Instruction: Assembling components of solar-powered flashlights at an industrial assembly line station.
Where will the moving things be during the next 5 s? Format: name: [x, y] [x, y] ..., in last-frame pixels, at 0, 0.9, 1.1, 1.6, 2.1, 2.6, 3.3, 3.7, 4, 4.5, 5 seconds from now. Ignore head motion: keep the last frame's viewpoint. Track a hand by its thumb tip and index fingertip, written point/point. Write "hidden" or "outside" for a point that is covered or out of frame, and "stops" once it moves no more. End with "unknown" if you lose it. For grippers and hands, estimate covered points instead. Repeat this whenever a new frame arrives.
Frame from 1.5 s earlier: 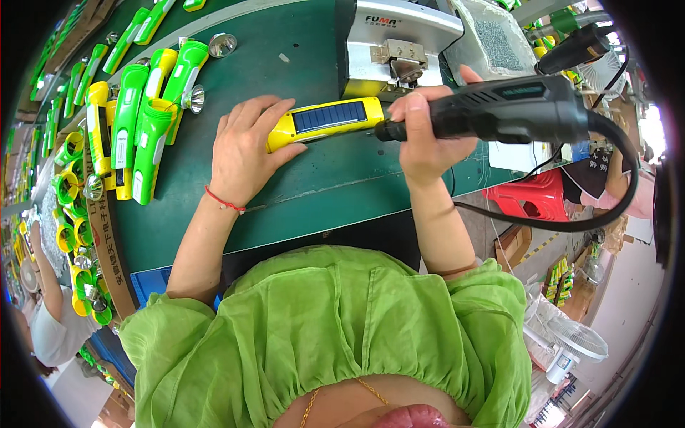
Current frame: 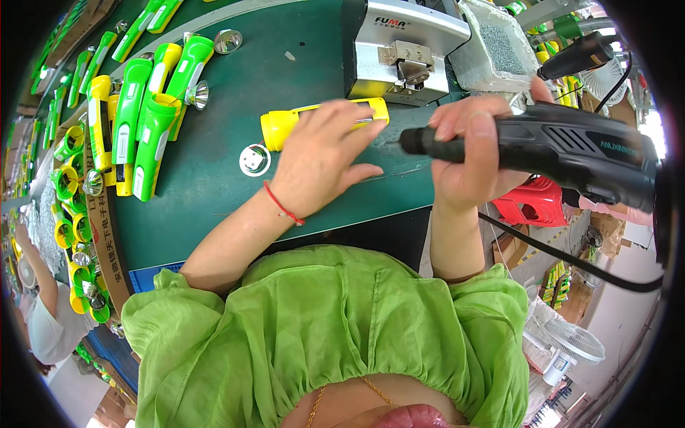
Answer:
black electric screwdriver: [535, 144] [501, 116] [500, 115] [559, 80] [500, 22] [503, 108] [483, 131] [510, 95] [555, 124] [557, 145] [533, 131]
yellow-green solar flashlight: [323, 119] [327, 122] [327, 120] [357, 119] [377, 119] [368, 123] [363, 124] [347, 134] [226, 98] outside outside
bunch of green-yellow flashlights: [167, 13] [167, 13] [167, 13] [167, 13] [167, 13] [167, 13] [167, 13] [167, 13] [167, 13] [167, 13] outside
left hand: [373, 162]/[381, 129] [288, 159]/[289, 115] [289, 159]/[291, 117] [319, 155]/[325, 116] [342, 151]/[344, 111] [345, 150]/[349, 110] [349, 156]/[351, 115] [323, 160]/[326, 122] [219, 145]/[212, 111] outside outside
right hand: [478, 115]/[532, 78] [410, 97]/[454, 65] [408, 96]/[456, 60] [501, 55]/[525, 15] [456, 15]/outside [417, 91]/[472, 35] [374, 125]/[424, 74] [425, 97]/[466, 41] [526, 143]/[540, 62] [508, 131]/[544, 101] [484, 112]/[518, 94]

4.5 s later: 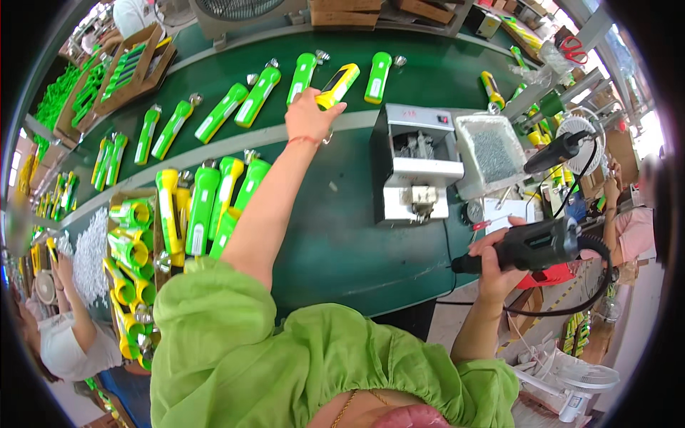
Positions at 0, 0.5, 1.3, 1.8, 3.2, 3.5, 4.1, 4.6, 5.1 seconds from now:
black electric screwdriver: [521, 248] [505, 241] [499, 235] [492, 241] [479, 248] [479, 252] [478, 255] [522, 207] [484, 166]
yellow-green solar flashlight: [338, 86] [337, 84] [360, 82] [360, 82] [360, 82] [360, 82] [360, 82] [360, 82] hidden
bunch of green-yellow flashlights: [302, 79] [307, 84] [291, 90] [172, 128] [131, 211] stops
yellow-green solar flashlight: [222, 112] [222, 112] [222, 112] [222, 112] [222, 112] [222, 112] [250, 99] [324, 250] [350, 247]
left hand: [344, 111]/[316, 94] [376, 88]/[363, 73] [296, 116]/[282, 94] [166, 178]/[164, 140] [128, 192]/[129, 183] [132, 164]/[132, 168] [244, 115]/[234, 96] [342, 252]/[343, 217] [382, 260]/[379, 233]
right hand: [484, 248]/[514, 216] [470, 235]/[497, 211] [475, 232]/[497, 202] [466, 237]/[491, 203] [451, 243]/[480, 210] [444, 246]/[480, 214] [435, 257]/[467, 225] [478, 200]/[506, 168] [447, 156]/[463, 131]

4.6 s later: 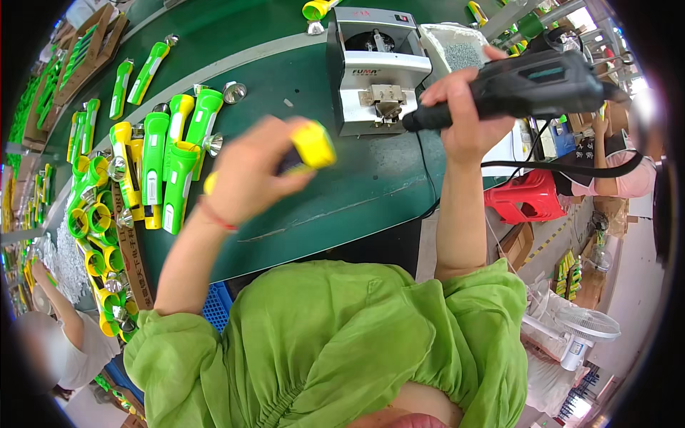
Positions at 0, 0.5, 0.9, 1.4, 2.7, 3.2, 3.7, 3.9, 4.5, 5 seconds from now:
black electric screwdriver: [508, 91] [455, 50] [464, 74] [468, 90] [445, 90] [444, 95] [440, 99] [437, 97] [449, 113] [480, 72]
yellow-green solar flashlight: [273, 160] [315, 166] [325, 167] [324, 169] [326, 171] [328, 175] [326, 177] [326, 176] [327, 173] [339, 166]
left hand: [299, 165]/[295, 124] [352, 179]/[345, 148] [360, 177]/[354, 149] [373, 165]/[364, 159] [365, 178]/[353, 151] [365, 180]/[355, 150] [365, 181]/[359, 151] [365, 181]/[361, 150] [367, 182]/[363, 153] [315, 197]/[309, 156]
right hand: [452, 81]/[481, 49] [408, 40]/[425, 17] [418, 68]/[422, 51] [421, 82]/[453, 45] [383, 97]/[407, 68] [380, 106]/[404, 70] [378, 118]/[408, 70] [374, 113]/[405, 75] [394, 117]/[433, 77] [417, 58]/[438, 54]

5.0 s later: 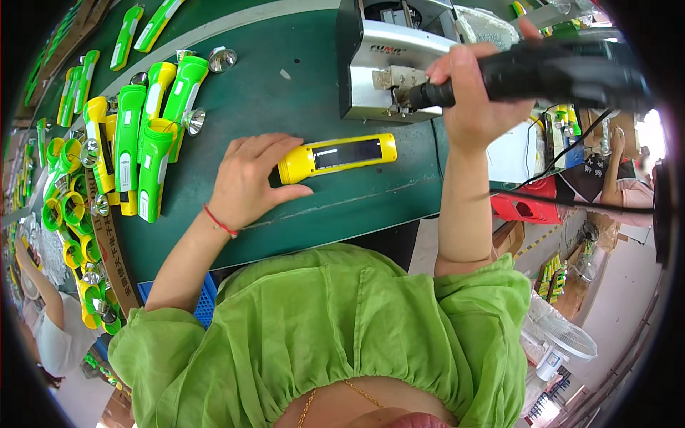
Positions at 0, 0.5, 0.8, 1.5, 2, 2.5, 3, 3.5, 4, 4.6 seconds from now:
black electric screwdriver: [530, 77] [490, 100] [467, 89] [461, 107] [500, 114] [512, 61] [512, 130] [494, 138] [511, 138] [507, 83]
yellow-green solar flashlight: [337, 156] [374, 150] [373, 150] [367, 153] [358, 154] [322, 140] [323, 138] [322, 141] [324, 145] [367, 139]
left hand: [307, 187]/[302, 140] [341, 180]/[336, 137] [343, 180]/[336, 138] [345, 182]/[337, 140] [320, 177]/[317, 139] [284, 166]/[282, 130] [283, 166]/[285, 127] [284, 171]/[284, 130] [290, 168]/[288, 130] [329, 164]/[329, 126]
right hand: [455, 42]/[481, 42] [407, 85]/[466, 35] [372, 89]/[429, 43] [356, 106]/[397, 55] [422, 97]/[489, 56] [456, 42]/[503, 6] [436, 106]/[494, 73] [405, 118]/[459, 86] [454, 119]/[509, 80] [457, 69]/[486, 35]

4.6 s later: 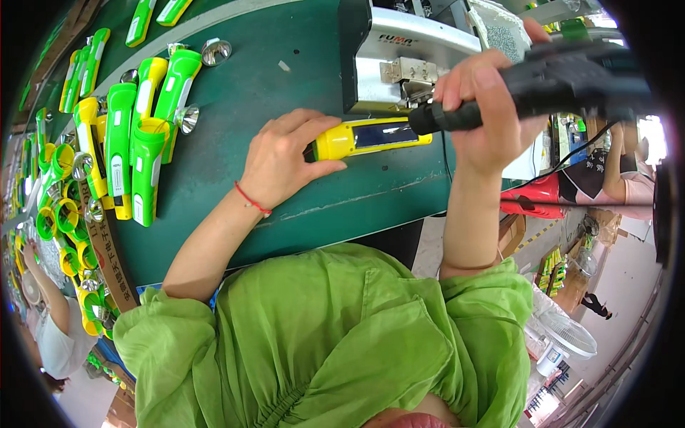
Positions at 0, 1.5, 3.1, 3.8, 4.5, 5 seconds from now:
black electric screwdriver: [535, 91] [459, 78] [580, 126] [520, 83] [491, 96] [550, 125]
yellow-green solar flashlight: [375, 136] [370, 137] outside stops
yellow-green solar flashlight: [175, 10] [175, 10] [186, 1] [306, 157] [309, 159] [306, 150]
left hand: [334, 162]/[334, 122] [343, 154]/[350, 123] outside [357, 178]/[355, 140] [360, 177]/[355, 139] [337, 167]/[334, 130]
right hand: [483, 71]/[513, 35] [366, 106]/[425, 65] [526, 89]/[572, 67] [455, 63]/[460, 48] [392, 96]/[436, 63] [466, 96]/[509, 59]

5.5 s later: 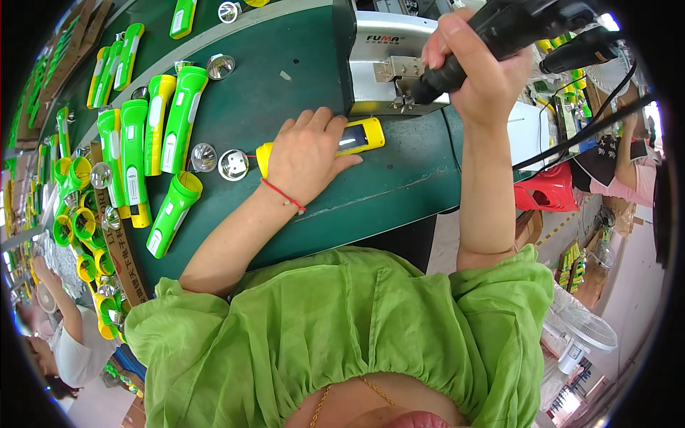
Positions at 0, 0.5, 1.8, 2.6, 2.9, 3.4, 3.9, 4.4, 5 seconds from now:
black electric screwdriver: [498, 41] [516, 113] [498, 133] [516, 49] [511, 80] [528, 63] [506, 86] [497, 81] [487, 101]
yellow-green solar flashlight: [321, 147] hidden [323, 148] [391, 153] [397, 151] [396, 152] [396, 152] [385, 152] [379, 151]
right hand: [447, 30]/outside [427, 99]/[480, 56] [415, 124]/[458, 82] [453, 44]/[471, 25] [436, 75]/[475, 24] [467, 33]/outside [432, 79]/[472, 24] [393, 89]/[436, 49] [381, 100]/[431, 54]

